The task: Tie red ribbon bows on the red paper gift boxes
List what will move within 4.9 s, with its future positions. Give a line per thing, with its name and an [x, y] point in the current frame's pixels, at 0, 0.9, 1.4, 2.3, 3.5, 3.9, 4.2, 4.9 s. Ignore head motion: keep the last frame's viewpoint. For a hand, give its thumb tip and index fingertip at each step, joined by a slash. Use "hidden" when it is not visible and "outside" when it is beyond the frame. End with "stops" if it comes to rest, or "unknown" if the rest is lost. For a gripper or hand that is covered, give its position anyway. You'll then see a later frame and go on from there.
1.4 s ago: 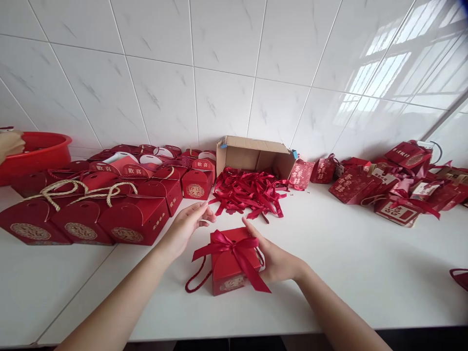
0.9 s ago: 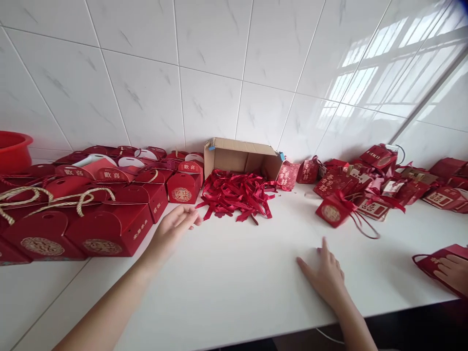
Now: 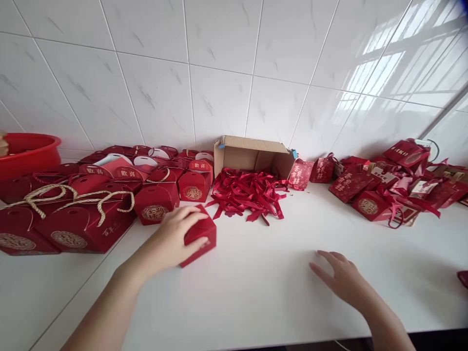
small red gift box with gold lettering: [196, 235] [233, 246] [241, 238] [241, 238] [234, 247] stops
red satin ribbon: hidden hidden [290, 210] [278, 228] [281, 235] stops
left hand: [206, 236]/[206, 220] [238, 258]/[245, 237] [266, 180]/[256, 201] [248, 206]/[233, 215] [238, 229]/[234, 227] [240, 231]/[238, 229] stops
right hand: [313, 260]/[316, 249] [272, 174]/[274, 188] [272, 186]/[279, 204] [270, 205]/[259, 188] [265, 216]/[287, 216] [263, 217]/[278, 224] [268, 218]/[280, 225] [270, 218]/[281, 225]

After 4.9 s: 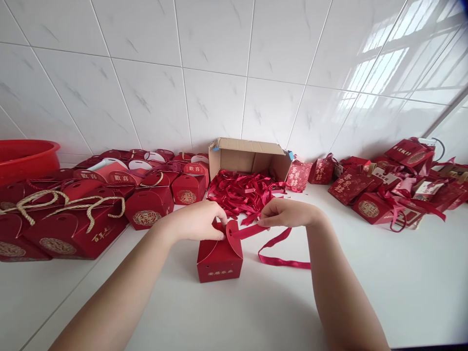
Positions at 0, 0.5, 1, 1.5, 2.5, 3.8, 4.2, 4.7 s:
small red gift box with gold lettering: [220, 255] [219, 255] [221, 255] [220, 255] [223, 249] [233, 247] [234, 248] [233, 252]
red satin ribbon: [272, 241] [272, 241] [272, 239] [272, 239] [245, 240] [254, 243] [255, 243] [257, 248]
left hand: [227, 237]/[228, 234] [227, 237]/[228, 234] [230, 235]/[228, 235] [230, 234]/[235, 236] [230, 194]/[225, 204] [226, 217]/[226, 216] [225, 219]/[226, 214] [227, 220]/[220, 228]
right hand: [260, 225]/[272, 232] [259, 224]/[273, 231] [254, 223]/[266, 231] [260, 227]/[273, 231] [235, 221]/[235, 219] [232, 219]/[255, 221] [231, 217]/[253, 218] [230, 221]/[243, 227]

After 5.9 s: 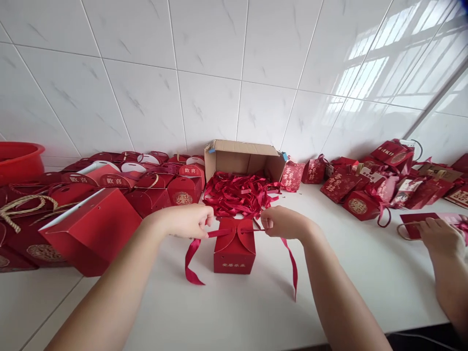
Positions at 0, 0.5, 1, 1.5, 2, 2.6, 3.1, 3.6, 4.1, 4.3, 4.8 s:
red satin ribbon: [235, 230] [253, 237] [245, 227] [235, 219] [235, 217] [233, 219] [235, 223] [236, 224] [235, 225] [232, 229] [234, 244]
left hand: [206, 236]/[208, 229] [206, 295]/[211, 294] [208, 283]/[217, 250] [205, 247]/[210, 243] [210, 242]/[211, 220] [177, 220]/[177, 217] [170, 192]/[173, 193] [179, 183]/[181, 180] [186, 174]/[188, 170] [191, 167]/[193, 163] [197, 170]/[199, 162]
right hand: [273, 231]/[267, 230] [267, 260]/[254, 245] [257, 259]/[247, 241] [263, 230]/[262, 226] [259, 214]/[263, 213] [277, 210]/[276, 210] [295, 195]/[287, 198] [285, 183]/[281, 196] [289, 177]/[283, 170] [291, 171]/[281, 169] [294, 172]/[283, 169]

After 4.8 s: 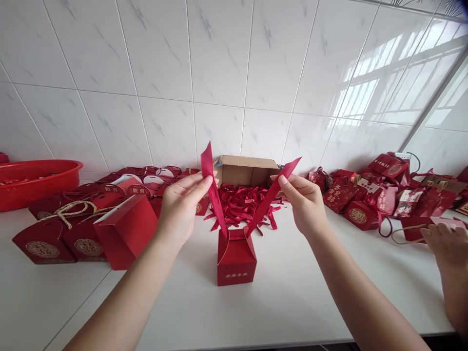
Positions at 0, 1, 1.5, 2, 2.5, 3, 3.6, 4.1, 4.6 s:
red satin ribbon: [237, 230] [244, 215] [243, 208] [245, 204] [243, 203] [246, 203] [242, 243] stops
left hand: [212, 177]/[213, 172] [244, 194]/[235, 189] [237, 192]/[239, 185] [243, 199]/[241, 188] [239, 198]/[238, 196] [227, 202]/[215, 168] [189, 240]/[191, 236] [235, 249]/[222, 237] [236, 241]/[226, 258]
right hand: [281, 178]/[273, 177] [256, 201]/[250, 211] [258, 203]/[247, 204] [258, 198]/[249, 198] [256, 214]/[247, 197] [275, 199]/[268, 197] [304, 242]/[303, 242] [251, 234]/[256, 238] [255, 239]/[268, 257]

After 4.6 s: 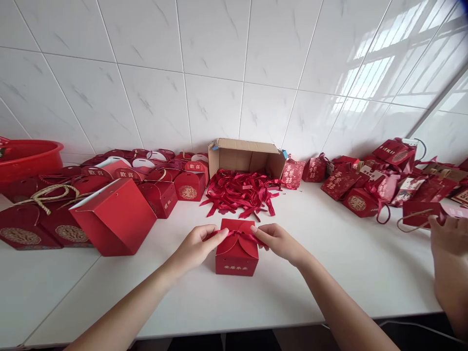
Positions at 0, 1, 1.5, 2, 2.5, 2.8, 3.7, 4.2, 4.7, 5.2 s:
small red gift box with gold lettering: [236, 250] [236, 250] [236, 250] [241, 263] [241, 263] [239, 264] [248, 265] stops
red satin ribbon: [238, 233] [239, 237] [260, 227] [256, 230] [252, 227] [247, 236] [249, 241] [252, 236] [252, 232] [253, 231]
left hand: [230, 229]/[219, 247] [223, 239]/[208, 251] [263, 236]/[261, 234] [254, 235]/[257, 217] [257, 226]/[257, 218] [239, 238]/[245, 222] [239, 243]/[229, 251] [240, 244]/[224, 256] [251, 223]/[260, 235] [248, 233]/[241, 238]
right hand: [251, 227]/[265, 245] [266, 229]/[277, 244] [271, 224]/[273, 230] [260, 216]/[260, 215] [245, 242]/[248, 230] [253, 237]/[245, 240] [264, 244]/[256, 252] [256, 237]/[253, 255] [252, 246]/[251, 254] [253, 233]/[253, 255]

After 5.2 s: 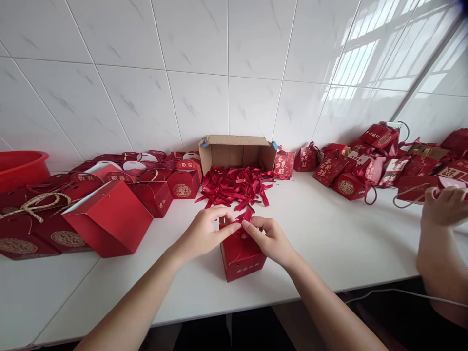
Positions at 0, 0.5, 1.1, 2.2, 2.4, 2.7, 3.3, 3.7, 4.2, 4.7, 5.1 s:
red satin ribbon: [244, 220] [239, 225] [241, 228] [246, 229] [248, 230] [251, 242] [253, 244] [251, 243] [254, 243] [248, 253] [247, 253]
left hand: [239, 222]/[233, 228] [241, 230]/[236, 223] [240, 228]/[238, 230] [237, 230]/[237, 230] [237, 230]/[240, 228] [238, 229]/[243, 225] [237, 229]/[242, 218] [236, 227]/[239, 221] [233, 229]/[236, 232] [237, 230]/[236, 233] [239, 233]/[235, 243]
right hand: [243, 222]/[245, 242] [241, 224]/[251, 222] [245, 232]/[240, 230] [260, 235]/[251, 225] [262, 234]/[254, 229] [253, 224]/[248, 213] [246, 224]/[242, 213] [261, 230]/[238, 234] [258, 237]/[240, 240] [259, 250]/[234, 252] [261, 244]/[240, 244]

